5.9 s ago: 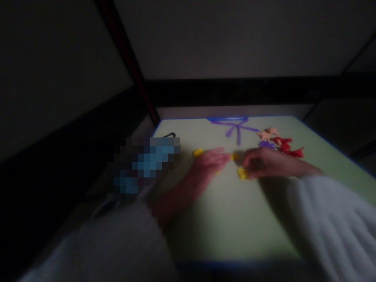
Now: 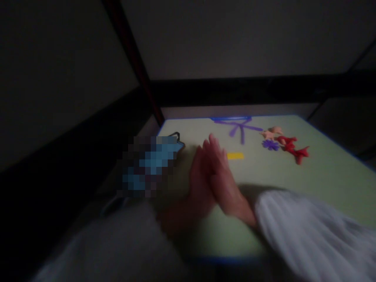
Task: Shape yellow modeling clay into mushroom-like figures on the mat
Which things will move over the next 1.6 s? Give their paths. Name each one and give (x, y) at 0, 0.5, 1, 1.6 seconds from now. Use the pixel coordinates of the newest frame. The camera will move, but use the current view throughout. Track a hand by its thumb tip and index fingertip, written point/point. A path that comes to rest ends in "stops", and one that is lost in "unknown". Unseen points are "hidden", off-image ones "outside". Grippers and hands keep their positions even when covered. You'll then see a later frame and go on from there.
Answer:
yellow clay ball: hidden hidden (231, 161) (233, 174)
right hand: (205, 174)/(207, 141) (224, 144)/(215, 131) (231, 168)/(225, 159) (231, 180)/(231, 178)

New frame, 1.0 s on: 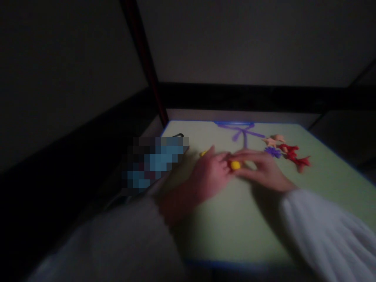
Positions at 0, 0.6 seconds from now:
yellow clay ball: (236, 165) (236, 178)
right hand: (235, 172)/(229, 163) (233, 184)/(234, 182)

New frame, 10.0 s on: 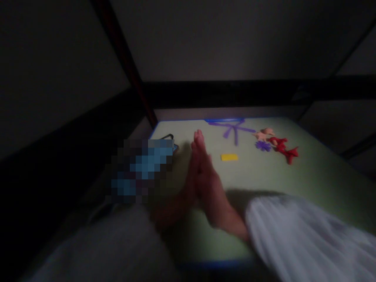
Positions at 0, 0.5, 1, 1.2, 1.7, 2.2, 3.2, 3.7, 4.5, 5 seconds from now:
yellow clay strip: (229, 157) (229, 157) (229, 157) (229, 157) (229, 157) (229, 157) (220, 151) (219, 150) (217, 154) (219, 156)
yellow clay ball: hidden hidden (221, 173) (225, 165) (214, 160) (214, 151) hidden hidden hidden hidden

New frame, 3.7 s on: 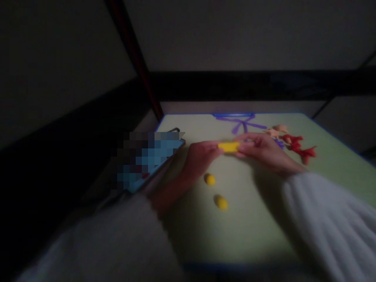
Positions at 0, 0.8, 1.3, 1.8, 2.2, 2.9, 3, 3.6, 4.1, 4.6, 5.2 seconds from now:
yellow clay strip: (229, 146) (227, 151) (229, 152) (228, 159) (228, 158) (226, 162) (226, 162) (225, 161) (223, 156) (235, 156) hidden
left hand: (224, 150)/(223, 146) (220, 151)/(222, 147) (223, 154)/(226, 151) (226, 152)/(227, 161) (227, 155)/(227, 156) (227, 157)/(227, 159) (227, 157)/(227, 159) (228, 157)/(227, 166) (224, 159)/(226, 157) (219, 147)/(219, 145) (212, 144)/(215, 151)
right hand: (236, 149)/(235, 143) (234, 152)/(229, 148) (230, 157)/(229, 153) (227, 156)/(230, 160) (229, 156)/(230, 160) (225, 156)/(227, 162) (225, 156)/(228, 161) (223, 156)/(229, 159) (224, 163)/(229, 157) (242, 158)/(243, 158) (241, 219)/(227, 174)

